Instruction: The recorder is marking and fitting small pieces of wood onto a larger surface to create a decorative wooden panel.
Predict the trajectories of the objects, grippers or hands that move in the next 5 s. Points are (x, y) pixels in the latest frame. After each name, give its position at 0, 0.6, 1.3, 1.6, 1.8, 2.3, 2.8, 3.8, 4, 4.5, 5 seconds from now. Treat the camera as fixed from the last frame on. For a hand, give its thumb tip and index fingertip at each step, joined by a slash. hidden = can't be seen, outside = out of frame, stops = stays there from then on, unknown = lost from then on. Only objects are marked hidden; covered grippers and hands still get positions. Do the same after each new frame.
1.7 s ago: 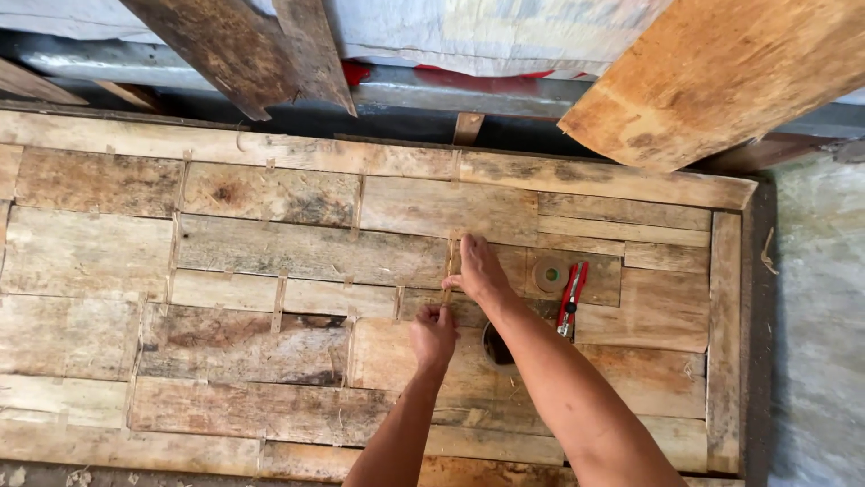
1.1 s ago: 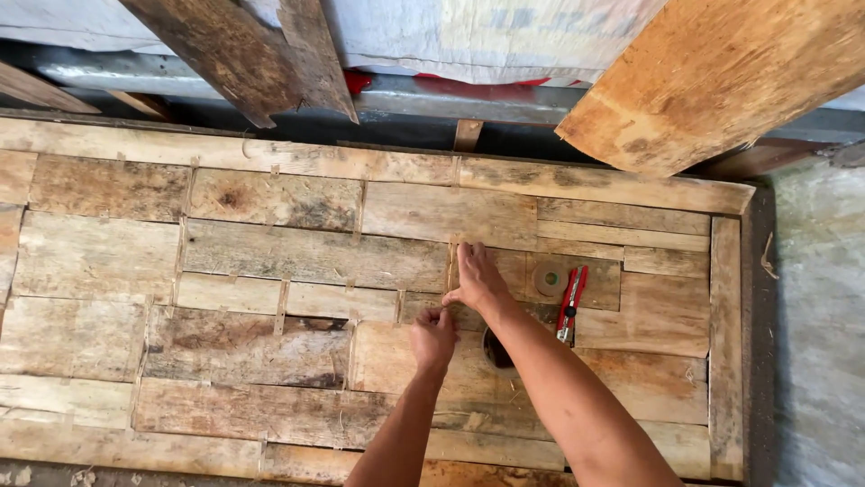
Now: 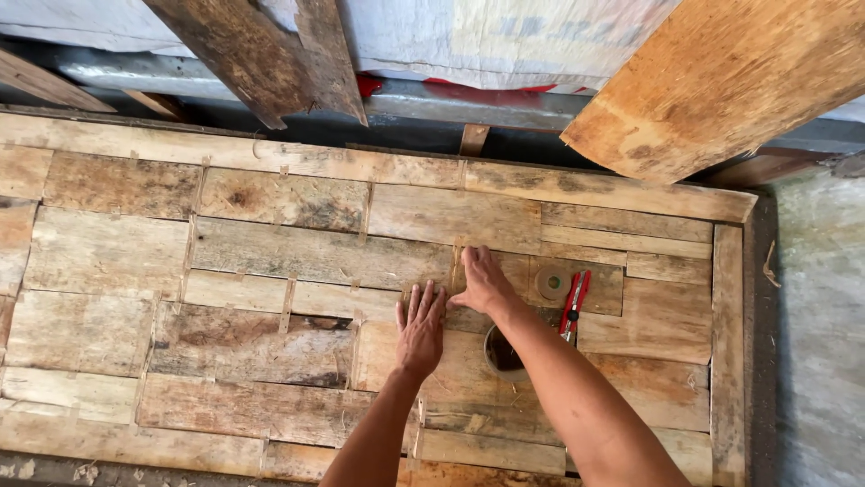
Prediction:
left hand: (439, 317)/(440, 286) (435, 318)/(441, 287) (439, 322)/(443, 286) (446, 321)/(448, 288) (447, 323)/(448, 287) (449, 327)/(449, 290) (446, 325)/(446, 290) (456, 307)/(435, 248) (456, 302)/(434, 248) (452, 307)/(432, 247) (454, 312)/(433, 246)
right hand: (448, 306)/(467, 260) (453, 312)/(465, 256) (452, 283)/(472, 253) (447, 272)/(475, 261) (449, 270)/(475, 261) (450, 264)/(476, 265) (450, 246)/(479, 263) (450, 288)/(479, 284) (450, 294)/(478, 281) (447, 296)/(476, 284) (450, 295)/(476, 276)

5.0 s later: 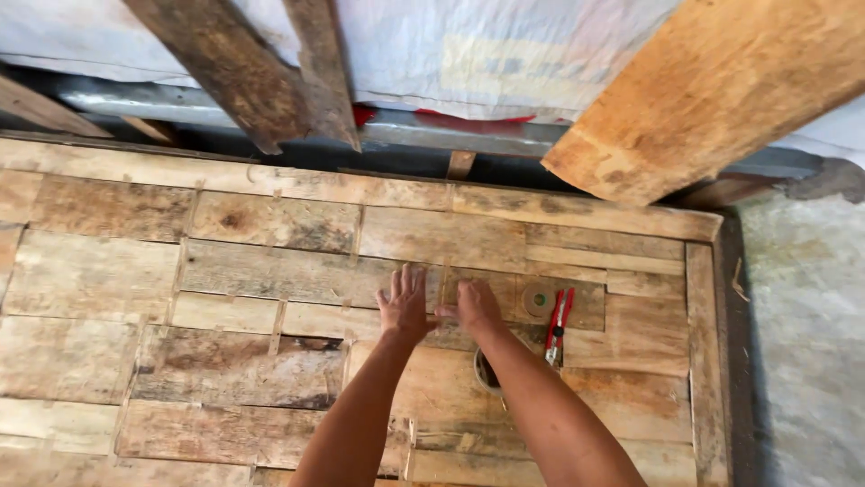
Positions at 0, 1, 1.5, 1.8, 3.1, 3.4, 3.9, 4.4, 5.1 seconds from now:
red utility knife: (558, 325) (558, 325) (558, 325) (558, 320) hidden (616, 318) stops
left hand: (441, 331)/(421, 267) (432, 321)/(439, 289) (469, 368)/(454, 377) (477, 361)/(465, 355) (508, 293)/(500, 282) (518, 274)/(515, 245) (511, 277)/(513, 245) (508, 279)/(508, 250) (542, 320)/(526, 287)
right hand: (437, 315)/(462, 296) (555, 388)/(550, 386) (554, 368)/(563, 377) (554, 328)/(579, 321) (582, 308)/(601, 297) (552, 279)/(561, 260) (545, 272)/(549, 254) (546, 282)/(548, 263) (597, 317)/(624, 294)

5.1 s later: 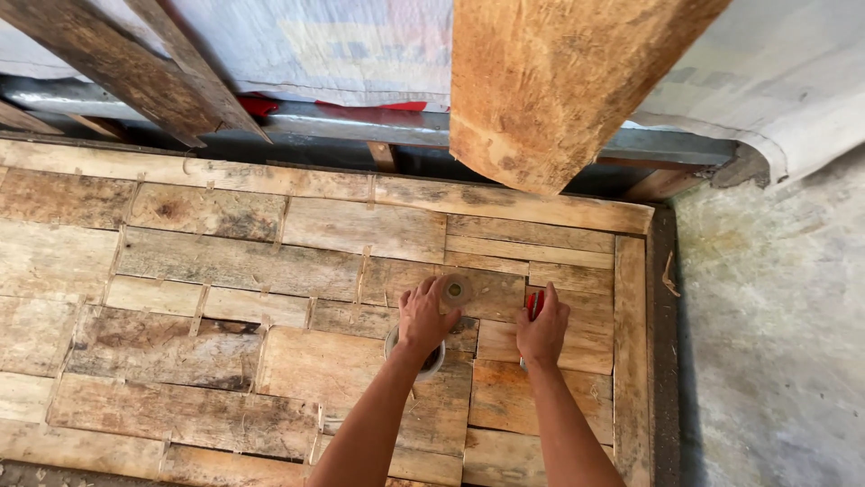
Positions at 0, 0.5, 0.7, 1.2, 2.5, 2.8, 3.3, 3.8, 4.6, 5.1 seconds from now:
red utility knife: (534, 308) (525, 301) (518, 284) (492, 251) (469, 249) (469, 249) (470, 251) (471, 261) stops
left hand: (457, 308)/(444, 275) (468, 300)/(457, 273) (449, 272)/(447, 252) (439, 249)/(433, 218) stops
right hand: (525, 308)/(553, 284) (541, 296)/(549, 294) (540, 286)/(539, 287) (501, 271)/(508, 270) (477, 269)/(472, 247) (478, 270)/(473, 247) (480, 272)/(476, 251) (480, 277)/(477, 257) stops

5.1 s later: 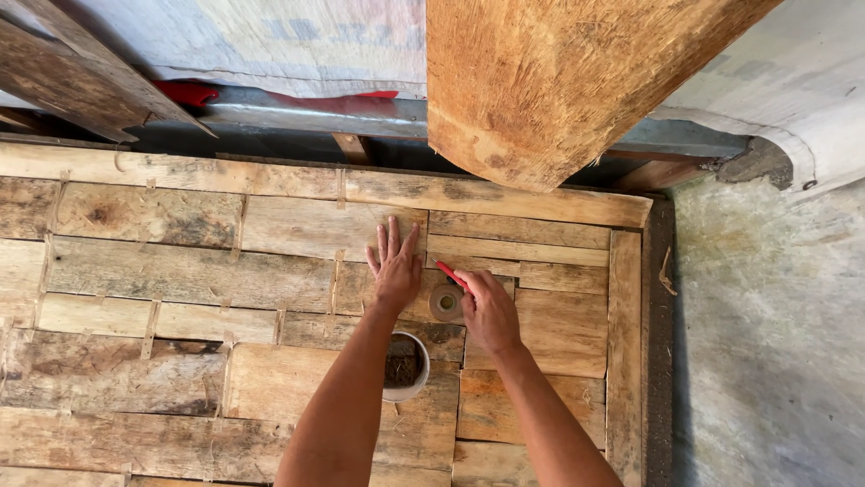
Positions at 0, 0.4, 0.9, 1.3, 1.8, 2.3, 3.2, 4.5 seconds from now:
red utility knife: (454, 277) (460, 278) (491, 277) (492, 289) (487, 290) (484, 293) (463, 261) (441, 200)
left hand: (416, 255)/(416, 222) (427, 259)/(415, 223) (427, 258)/(415, 223) (427, 258)/(414, 222) (431, 262)/(415, 222) (429, 262)/(415, 221) (428, 265)/(415, 211) (436, 266)/(399, 201)
right hand: (467, 293)/(459, 271) (469, 298)/(462, 277) (489, 291)/(492, 272) (494, 305)/(497, 285) (490, 304)/(493, 285) (489, 306)/(489, 286) (469, 275)/(469, 255) (449, 221)/(447, 197)

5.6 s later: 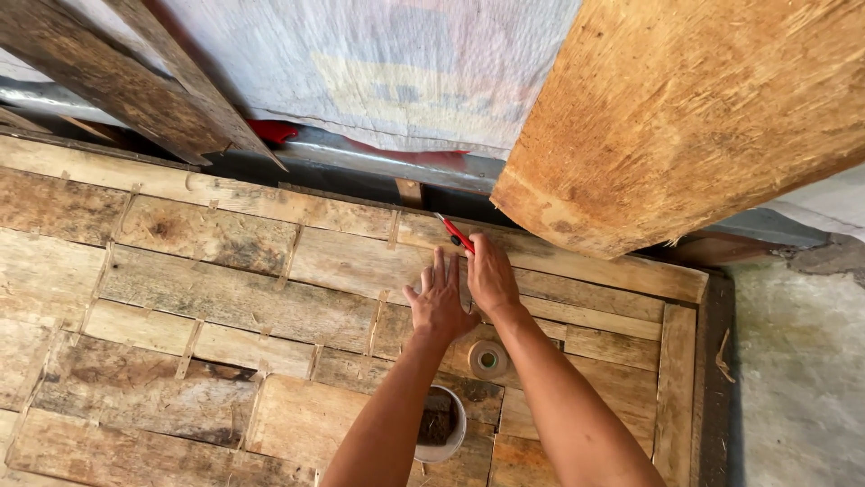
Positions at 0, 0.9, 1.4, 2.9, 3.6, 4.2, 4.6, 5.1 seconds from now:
red utility knife: (458, 237) (455, 239) (455, 234) (456, 240) (419, 251) stops
left hand: (479, 321)/(451, 254) (472, 320)/(452, 253) (473, 318)/(452, 255) (433, 291)/(414, 257) (438, 295)/(415, 259) stops
right hand: (467, 251)/(472, 240) (464, 252)/(467, 241) (466, 249)/(469, 239) (470, 251)/(463, 230) (438, 264)/(424, 242) (439, 262)/(423, 241) (440, 260)/(423, 241) (445, 258)/(422, 238)

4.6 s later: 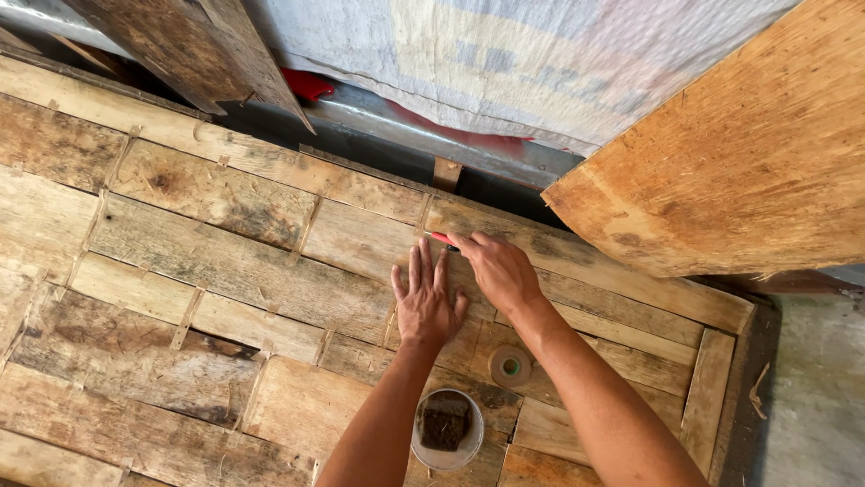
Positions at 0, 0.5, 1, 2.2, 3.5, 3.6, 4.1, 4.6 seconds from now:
red utility knife: (445, 239) (448, 238) (453, 240) (467, 245) (450, 240) stops
right hand: (469, 254)/(453, 231) (476, 254)/(453, 228) (480, 255)/(460, 230) (492, 260)/(477, 237) (470, 257)/(459, 234) stops

